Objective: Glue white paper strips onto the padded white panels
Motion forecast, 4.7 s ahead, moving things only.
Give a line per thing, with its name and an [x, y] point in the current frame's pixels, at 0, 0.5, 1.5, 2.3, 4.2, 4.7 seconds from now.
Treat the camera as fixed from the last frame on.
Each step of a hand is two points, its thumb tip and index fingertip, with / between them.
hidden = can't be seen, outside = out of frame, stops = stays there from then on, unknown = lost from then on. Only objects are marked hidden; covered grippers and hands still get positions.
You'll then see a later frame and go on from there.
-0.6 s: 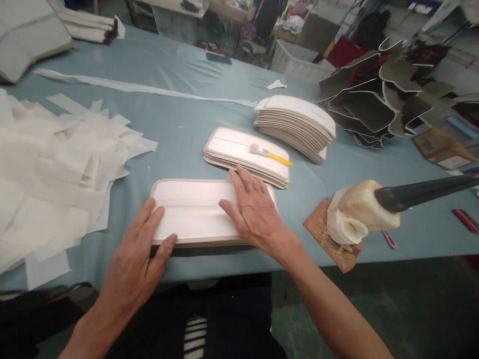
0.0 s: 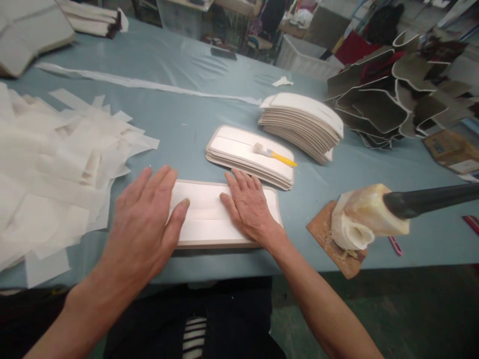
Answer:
yellow-handled glue brush: [274, 155] [274, 155] [274, 155] [273, 151] [236, 127] [275, 139]
left hand: [184, 204]/[179, 173] [216, 185]/[212, 164] [219, 198]/[212, 171] [237, 167]/[236, 155] [248, 177]/[244, 168] [249, 169]/[244, 169]
right hand: [222, 193]/[225, 174] [222, 194]/[225, 176] [219, 202]/[232, 178] [288, 159]/[290, 147] [236, 117]/[234, 130] [278, 132]/[274, 139]

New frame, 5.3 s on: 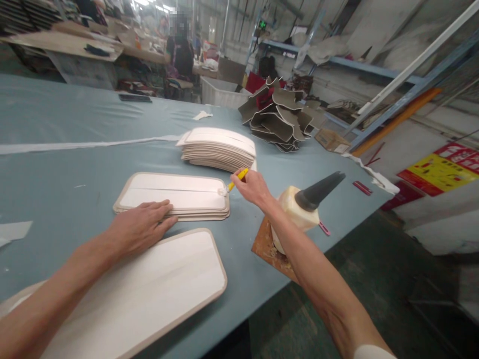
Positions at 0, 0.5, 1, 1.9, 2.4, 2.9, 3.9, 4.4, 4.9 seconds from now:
yellow-handled glue brush: [234, 182] [215, 175] [223, 181] [237, 191] [243, 198] [299, 221] [213, 186] [221, 189] [221, 189]
padded white panel: [176, 192] [176, 192] [176, 192] [176, 194] [176, 191] [170, 186] [152, 169] [129, 209] [146, 285]
left hand: [174, 219]/[174, 210] [174, 221]/[174, 217] [177, 226]/[173, 217] [168, 213]/[170, 207] [170, 207]/[168, 202] unknown
right hand: [234, 177]/[233, 182] [204, 176]/[207, 181] unknown

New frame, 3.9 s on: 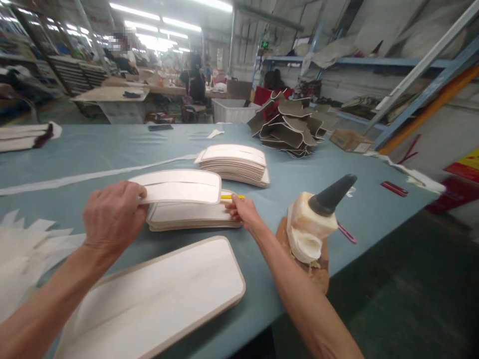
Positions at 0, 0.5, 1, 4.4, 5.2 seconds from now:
padded white panel: [176, 185] [163, 218] [183, 278] [127, 329] [127, 329]
left hand: [140, 194]/[141, 198] [123, 234]/[133, 235] [140, 337]/[147, 347] unknown
right hand: [228, 192]/[229, 201] [217, 236]/[227, 251] [238, 279]/[260, 292] unknown

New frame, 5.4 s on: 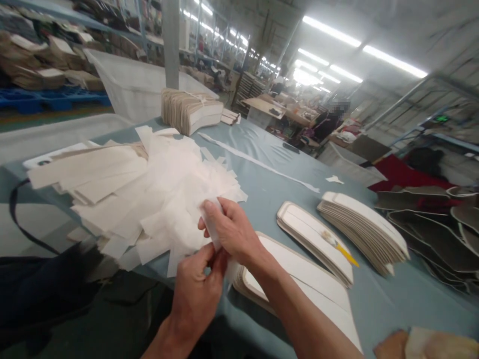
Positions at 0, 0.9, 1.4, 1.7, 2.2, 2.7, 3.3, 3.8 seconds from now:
white paper strip: [213, 227] [307, 280] [298, 278] [291, 274] [289, 272] [290, 274] [298, 278] [306, 278]
left hand: [224, 248]/[227, 263] [351, 358]/outside [318, 342]/[325, 342] [284, 301]/[291, 298] [252, 281]/[261, 271] [257, 283]/[263, 260] [260, 286]/[268, 255] [262, 288]/[273, 256]
right hand: [198, 202]/[199, 219] [300, 263]/[306, 283] [283, 261]/[295, 279] [279, 258]/[291, 276] [276, 258]/[287, 274] [275, 257]/[281, 272] [297, 273]/[305, 285] [340, 292]/[348, 312]

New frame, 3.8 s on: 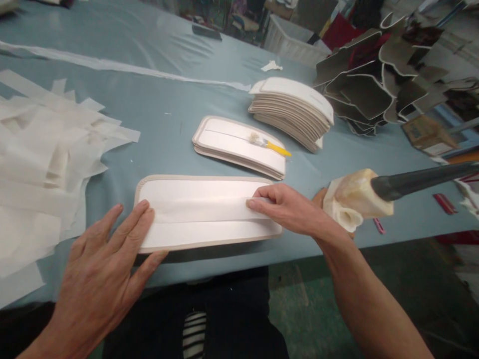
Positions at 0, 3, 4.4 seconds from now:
left hand: [159, 247]/[154, 208] [162, 251]/[155, 210] [217, 257]/[208, 213]
right hand: [247, 202]/[260, 214] [254, 224]/[259, 190] [235, 242]/[248, 203]

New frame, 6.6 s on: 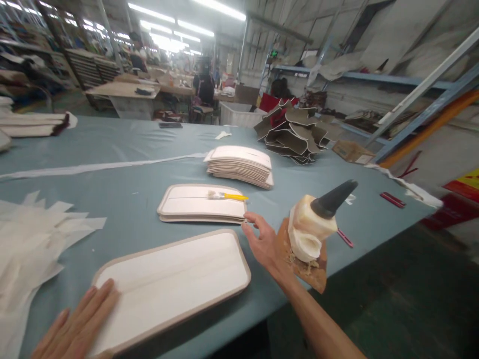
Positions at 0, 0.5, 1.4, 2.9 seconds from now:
yellow-handled glue brush: [227, 196] [224, 198] [226, 193] [188, 190]
right hand: [246, 223]/[242, 216] [237, 201]/[235, 197] [234, 195]/[234, 198] [189, 185]/[190, 192]

